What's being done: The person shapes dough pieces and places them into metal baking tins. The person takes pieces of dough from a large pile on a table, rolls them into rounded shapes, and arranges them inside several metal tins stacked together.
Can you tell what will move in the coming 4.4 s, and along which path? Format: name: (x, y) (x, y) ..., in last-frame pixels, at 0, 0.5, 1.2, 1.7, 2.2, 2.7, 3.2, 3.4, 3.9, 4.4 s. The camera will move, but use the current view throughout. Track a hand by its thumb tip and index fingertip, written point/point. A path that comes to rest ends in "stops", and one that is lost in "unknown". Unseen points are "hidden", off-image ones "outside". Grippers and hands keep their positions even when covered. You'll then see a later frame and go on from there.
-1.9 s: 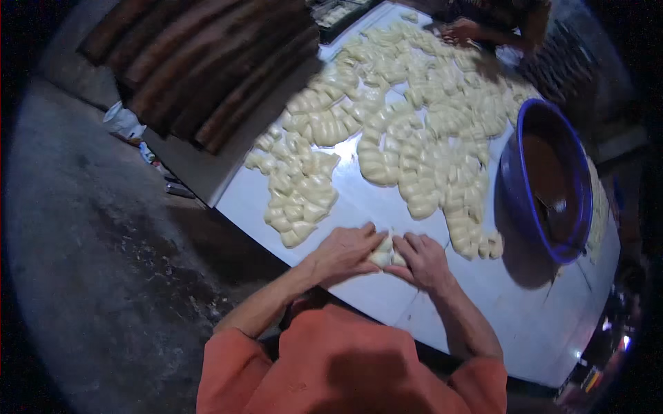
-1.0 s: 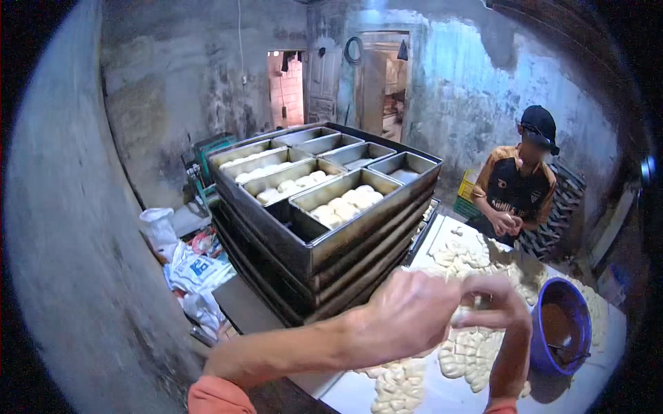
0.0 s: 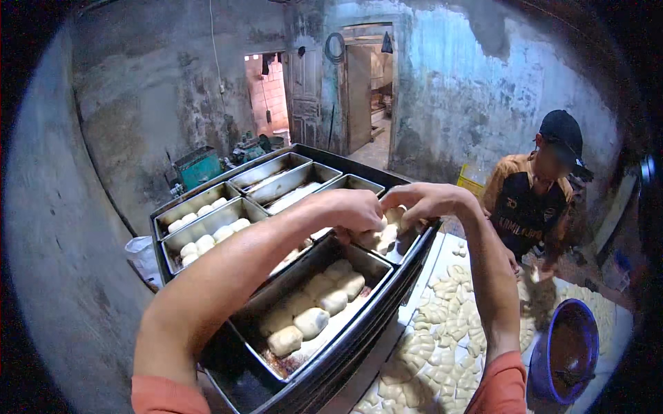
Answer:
bunch of shaped dough rolls: (390, 228) (403, 223) (396, 237) (389, 234) (389, 234) hidden hidden hidden hidden hidden
left hand: (391, 234)/(377, 232) (384, 239)/(377, 227) (376, 241)/(373, 218) (370, 247)/(361, 229) (189, 225)/(186, 209) (116, 291)/(117, 272) outside outside outside outside
right hand: (410, 229)/(389, 209) (416, 225)/(400, 208) (411, 233)/(402, 227) (414, 214)/(410, 212) (431, 192)/(432, 191) (455, 332)/(460, 325) outside outside outside outside

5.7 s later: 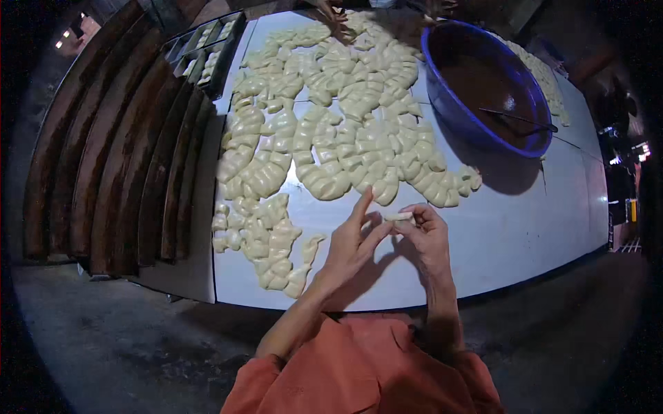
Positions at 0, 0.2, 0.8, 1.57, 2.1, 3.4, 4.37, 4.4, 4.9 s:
pale dough piece: (400, 217) (428, 223) (478, 123) (442, 177) (381, 191) (381, 238) stops
pale dough piece: hidden hidden hidden hidden (312, 248) (312, 248) (308, 260) (310, 259) (327, 264)
left hand: (386, 220)/(377, 195) (440, 246)/(426, 188) (400, 205)/(400, 197) (423, 173)/(443, 178) (374, 197)/(374, 189) (370, 229)/(364, 211) (308, 273)/(296, 263) (308, 274)/(296, 263) (308, 277)/(303, 270)
right hand: (397, 223)/(399, 211) (421, 224)/(422, 206) (475, 130)/(477, 130) (455, 156)/(448, 154) (386, 203)/(383, 191) (383, 248)/(385, 236) (304, 262)/(301, 257) (304, 266)/(302, 258) (321, 276)/(317, 265)

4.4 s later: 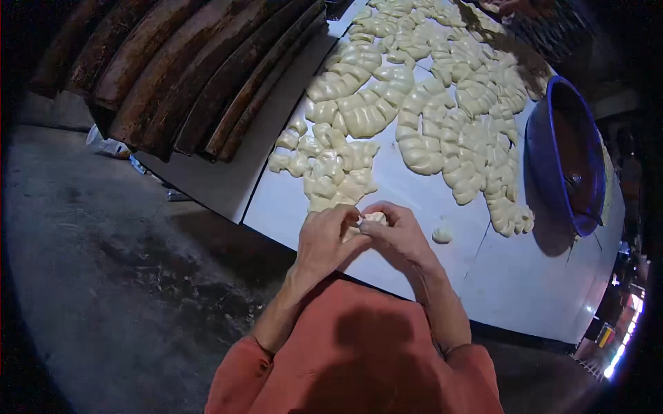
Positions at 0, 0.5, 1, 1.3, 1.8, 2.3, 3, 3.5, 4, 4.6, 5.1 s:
pale dough piece: (371, 220) (400, 235) (429, 215) (456, 218) (546, 200) (557, 178) (479, 190) (455, 198) (458, 205) (451, 221) (428, 234)
left hand: (363, 234)/(356, 218) (358, 237)/(356, 228) (423, 224)/(415, 210) (438, 227)/(436, 206) (510, 235)/(502, 172) (471, 219)/(470, 201) (456, 179)/(459, 177) (455, 177)/(452, 171) (455, 195)/(460, 193) (429, 204)/(420, 186) (306, 207)/(303, 194)
right hand: (364, 224)/(361, 215) (389, 244)/(388, 231) (429, 217)/(422, 205) (450, 218)/(453, 208) (561, 192)/(554, 187) (555, 177)/(552, 181) (483, 203)/(484, 179) (454, 194)/(451, 185) (454, 200)/(462, 193) (454, 229)/(453, 216) (418, 254)/(437, 222)

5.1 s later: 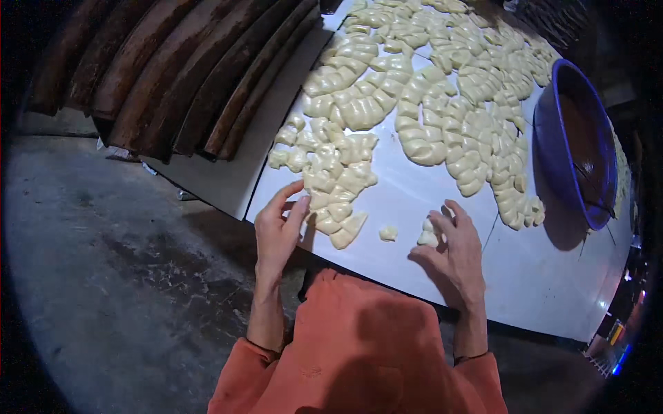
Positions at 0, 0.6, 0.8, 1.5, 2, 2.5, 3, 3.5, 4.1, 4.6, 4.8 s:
pale dough piece: (347, 232) (350, 243) (402, 244) (401, 227) (411, 231) (424, 203) (498, 220) (576, 165) (573, 186) (486, 188) (479, 183)
left hand: (305, 201)/(303, 189) (333, 231)/(340, 212) (335, 229)/(343, 210) (391, 235)/(393, 214) (388, 218)/(396, 203) (424, 219)/(415, 190) (500, 244)/(505, 182) (494, 211)/(493, 195) (525, 210)/(525, 206) (467, 179)/(466, 175) (468, 185)/(467, 175)
right hand: (422, 248)/(440, 214) (359, 254)/(365, 249) (407, 255)/(407, 230) (406, 233)/(404, 217) (402, 237)/(403, 229) (428, 208)/(423, 191) (490, 214)/(490, 202) (580, 158)/(577, 158) (581, 169)/(577, 171) (471, 202)/(492, 176) (467, 197)/(477, 183)

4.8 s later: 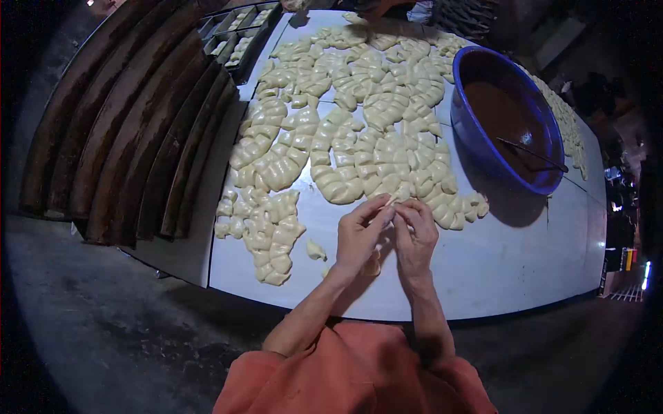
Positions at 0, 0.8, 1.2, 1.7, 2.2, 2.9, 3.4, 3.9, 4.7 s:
pale dough piece: (395, 205) (395, 232) (397, 258) (367, 253) stops
pale dough piece: (316, 250) (316, 250) (316, 250) (316, 250) (318, 246) (341, 256) (398, 247) (492, 154) (425, 195)
left hand: (387, 209)/(387, 200) (389, 224)/(397, 218) (381, 245)/(382, 228) (276, 256)/(275, 245) (296, 260)/(292, 245) (330, 262)/(318, 232) (422, 270)/(392, 206) (392, 235)/(391, 220) (405, 190)/(414, 190)
right hand: (391, 220)/(397, 204) (400, 219)/(406, 219) (402, 265)/(405, 252) (348, 284)/(345, 268) (317, 251)/(322, 239) (350, 252)/(349, 244) (411, 235)/(405, 223) (486, 158)/(487, 159) (447, 185)/(439, 173)

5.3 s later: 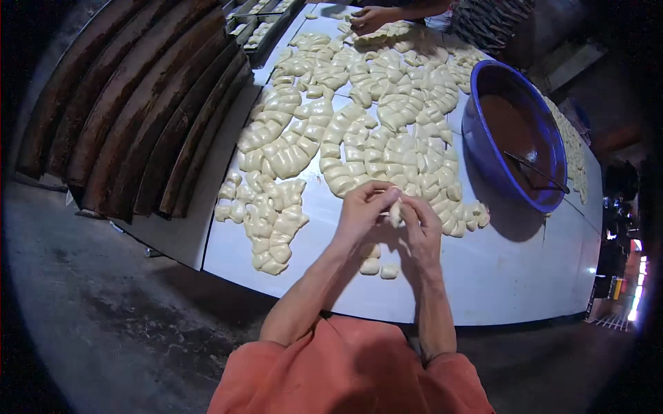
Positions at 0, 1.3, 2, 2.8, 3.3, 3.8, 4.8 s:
pale dough piece: (388, 272) (388, 272) (386, 263) (364, 265) (341, 267) stops
pale dough piece: (396, 211) (399, 251) (389, 255) hidden hidden (342, 255) (342, 255)
pale dough piece: hidden (292, 220) (292, 220) (292, 193) (307, 197) (314, 196) (361, 216)
left hand: (395, 191)/(394, 188) (387, 284)/(394, 234) (377, 269)/(379, 250) (280, 200)/(278, 183) (290, 203)/(289, 195) (305, 214)/(301, 176) (349, 222)/(351, 215)
right hand: (399, 211)/(400, 196) (404, 250)/(400, 246) (387, 272)/(389, 251) (297, 199)/(307, 185) (309, 207)/(310, 197) (313, 202)/(317, 195) (359, 214)/(365, 206)

